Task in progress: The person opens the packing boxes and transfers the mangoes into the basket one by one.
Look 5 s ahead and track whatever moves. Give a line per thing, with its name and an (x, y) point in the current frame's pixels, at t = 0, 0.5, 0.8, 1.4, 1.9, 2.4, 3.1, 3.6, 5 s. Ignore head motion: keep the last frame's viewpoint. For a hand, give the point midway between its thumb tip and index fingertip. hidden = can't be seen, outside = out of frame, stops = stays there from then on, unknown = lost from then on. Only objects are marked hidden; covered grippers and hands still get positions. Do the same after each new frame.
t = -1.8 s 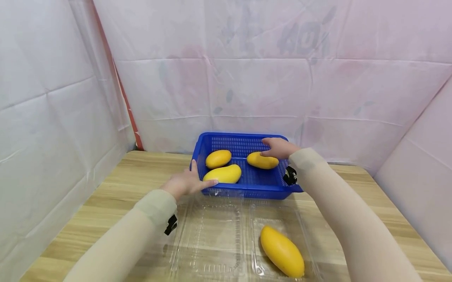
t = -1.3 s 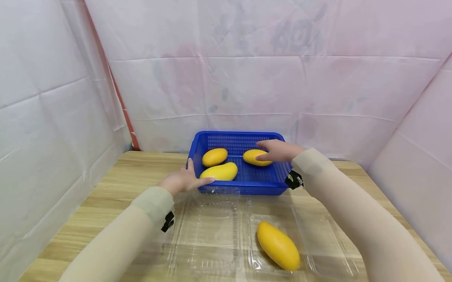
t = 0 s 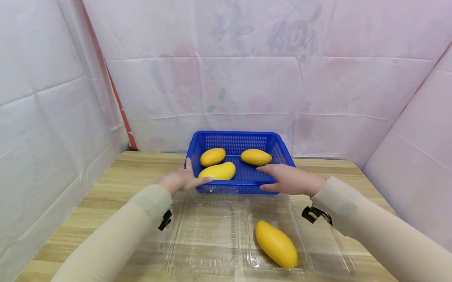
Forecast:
large orange-yellow mango: (276, 244) (276, 244) (276, 244) (276, 244) (276, 244) (276, 244) (277, 243) (277, 242) (270, 235)
right hand: (266, 180) (266, 187) (266, 191) (267, 206) (267, 216) (271, 225) (277, 240) (277, 240) (271, 235)

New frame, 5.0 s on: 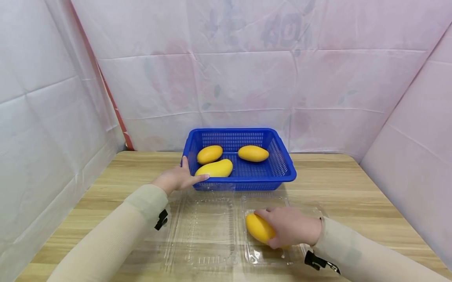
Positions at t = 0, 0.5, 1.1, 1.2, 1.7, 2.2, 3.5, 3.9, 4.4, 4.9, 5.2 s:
large orange-yellow mango: (268, 231) (267, 224) (270, 217) (270, 216) (270, 209) (270, 197) (271, 176) (270, 173) (269, 168) (267, 163) (265, 161)
right hand: (269, 232) (269, 223) (270, 217) (271, 217) (272, 209) (273, 197) (275, 177) (274, 172) (273, 167) (271, 164) (270, 161)

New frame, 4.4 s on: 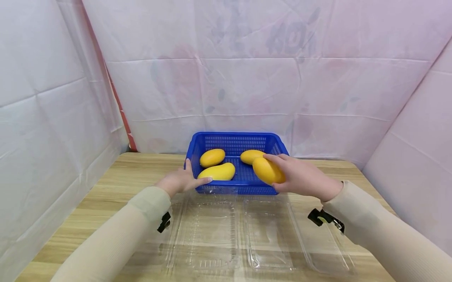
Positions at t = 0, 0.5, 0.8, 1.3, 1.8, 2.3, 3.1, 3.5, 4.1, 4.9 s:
large orange-yellow mango: (272, 172) (270, 167) (268, 165) (265, 163) (263, 164) (262, 165) (262, 163) (263, 164) (260, 164) (258, 169)
right hand: (276, 171) (274, 168) (273, 166) (269, 164) (268, 163) (266, 164) (265, 163) (267, 164) (263, 164) (262, 169)

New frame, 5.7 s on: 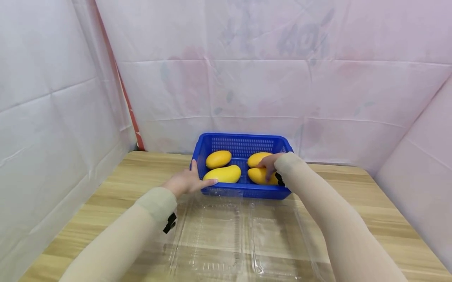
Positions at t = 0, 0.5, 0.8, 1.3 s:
left hand: (209, 170) (209, 171) (210, 171) (218, 167)
right hand: (268, 176) (269, 174) (274, 163) (272, 161)

